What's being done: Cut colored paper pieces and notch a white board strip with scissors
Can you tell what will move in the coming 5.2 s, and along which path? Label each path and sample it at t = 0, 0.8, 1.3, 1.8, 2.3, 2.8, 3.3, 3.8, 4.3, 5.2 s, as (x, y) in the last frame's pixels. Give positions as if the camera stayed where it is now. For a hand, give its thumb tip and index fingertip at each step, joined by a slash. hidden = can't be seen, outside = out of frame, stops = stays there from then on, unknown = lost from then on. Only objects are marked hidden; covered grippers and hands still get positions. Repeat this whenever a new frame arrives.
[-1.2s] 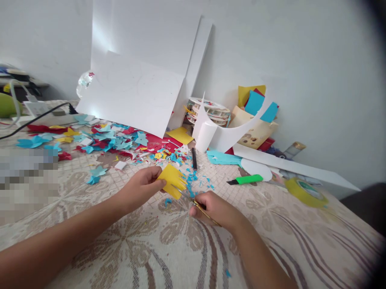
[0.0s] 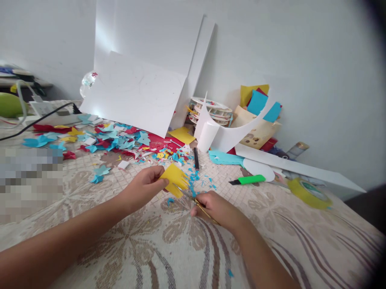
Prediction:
yellow fringed paper: (174, 180) (171, 176) (170, 174) (172, 174) (172, 174) (170, 172) (174, 177) (174, 178) stops

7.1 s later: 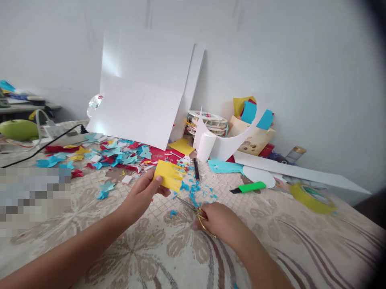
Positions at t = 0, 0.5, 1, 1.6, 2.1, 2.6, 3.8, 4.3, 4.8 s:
yellow fringed paper: (168, 176) (176, 192) (187, 220) (182, 225) (186, 219) (186, 220) (183, 220) (184, 222) (182, 225)
gold-handled scissors: (198, 214) (190, 225) (199, 237) stops
left hand: (163, 177)/(166, 181) (170, 188)/(164, 197) (181, 211)/(172, 218) (184, 217)/(176, 218) (184, 209)/(181, 217) (185, 209)/(181, 219) (182, 206)/(177, 221) (182, 207)/(180, 222) (181, 211)/(176, 224)
right hand: (196, 224)/(204, 224) (198, 227)/(198, 234) (193, 200)/(193, 209) (181, 217)/(182, 217) (183, 209)/(189, 215) (184, 210)/(191, 217) (184, 207)/(186, 218) (185, 210)/(187, 218) (188, 209)/(187, 214)

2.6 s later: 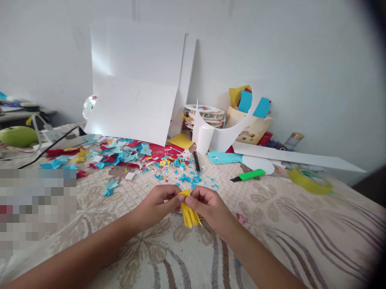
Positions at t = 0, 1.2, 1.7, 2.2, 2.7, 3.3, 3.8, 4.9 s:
yellow fringed paper: (189, 208) (186, 208) (187, 210) (186, 213) (184, 216) (187, 207) (186, 200) (205, 184)
left hand: (187, 198)/(184, 208) (184, 195)/(181, 209) (184, 196)/(183, 210) (184, 200)/(180, 212) (182, 203)/(187, 208) (185, 203)/(177, 215) (189, 207)/(184, 213) (184, 249)/(200, 229)
right hand: (186, 198)/(194, 205) (187, 197)/(189, 206) (188, 199)/(190, 207) (190, 198)/(189, 202) (192, 203)/(190, 206) (189, 197)/(191, 202) (191, 199)/(195, 208) (203, 189)/(208, 199)

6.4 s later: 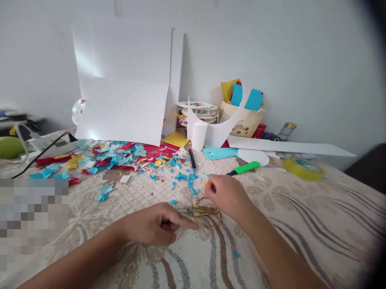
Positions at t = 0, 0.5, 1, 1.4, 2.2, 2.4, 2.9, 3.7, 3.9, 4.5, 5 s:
yellow fringed paper: (205, 185) (195, 196) (188, 204) (183, 197) (131, 174) (118, 169) stops
gold-handled scissors: (200, 213) (200, 213) (200, 213) (200, 213) (200, 213) (192, 212) (194, 212) (190, 211) (193, 207) (189, 211) (194, 207)
small white paper piece: (125, 178) (125, 178) (125, 178) (125, 178) (137, 179) (141, 179) (149, 179) (166, 179) (166, 181) (169, 184) (159, 179)
left hand: (169, 239)/(199, 231) (183, 241)/(192, 215) (187, 213)/(187, 217) (182, 207)/(184, 209) (127, 173)/(122, 172) (126, 179)/(125, 175) (156, 180)/(159, 178) (169, 180)/(168, 181) (169, 181)/(167, 185) (173, 186)/(169, 188) (165, 176)/(160, 181)
right hand: (198, 195)/(205, 206) (193, 190)/(200, 197) (186, 202)/(192, 207) (183, 198)/(184, 201) (197, 207)/(191, 209) (202, 215)/(193, 212) (205, 217)/(197, 216) (180, 222)/(183, 209) (182, 222)/(186, 215) (183, 220)/(183, 224) (185, 211)/(194, 220)

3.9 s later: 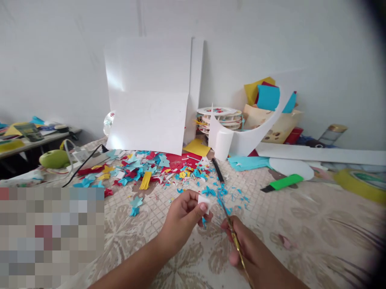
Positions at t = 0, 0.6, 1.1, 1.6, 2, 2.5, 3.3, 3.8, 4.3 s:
gold-handled scissors: (233, 232) (226, 236) (232, 231) (243, 225) (251, 235) (244, 224) (241, 245) (232, 239) (225, 235)
small white paper piece: (204, 203) (207, 206) (197, 200) (198, 200) (204, 202) (191, 193) hidden hidden (119, 186)
left hand: (207, 203)/(203, 206) (212, 209)/(206, 210) (202, 196)/(196, 201) (199, 197)/(201, 200) (204, 199)/(206, 200) (192, 191)/(188, 193) unknown
right hand: (224, 252)/(225, 243) (222, 248)/(223, 252) (224, 237)/(235, 248) (220, 242)/(233, 237) (227, 240)/(238, 242) (227, 233)/(236, 235) (230, 257)/(247, 256) unknown

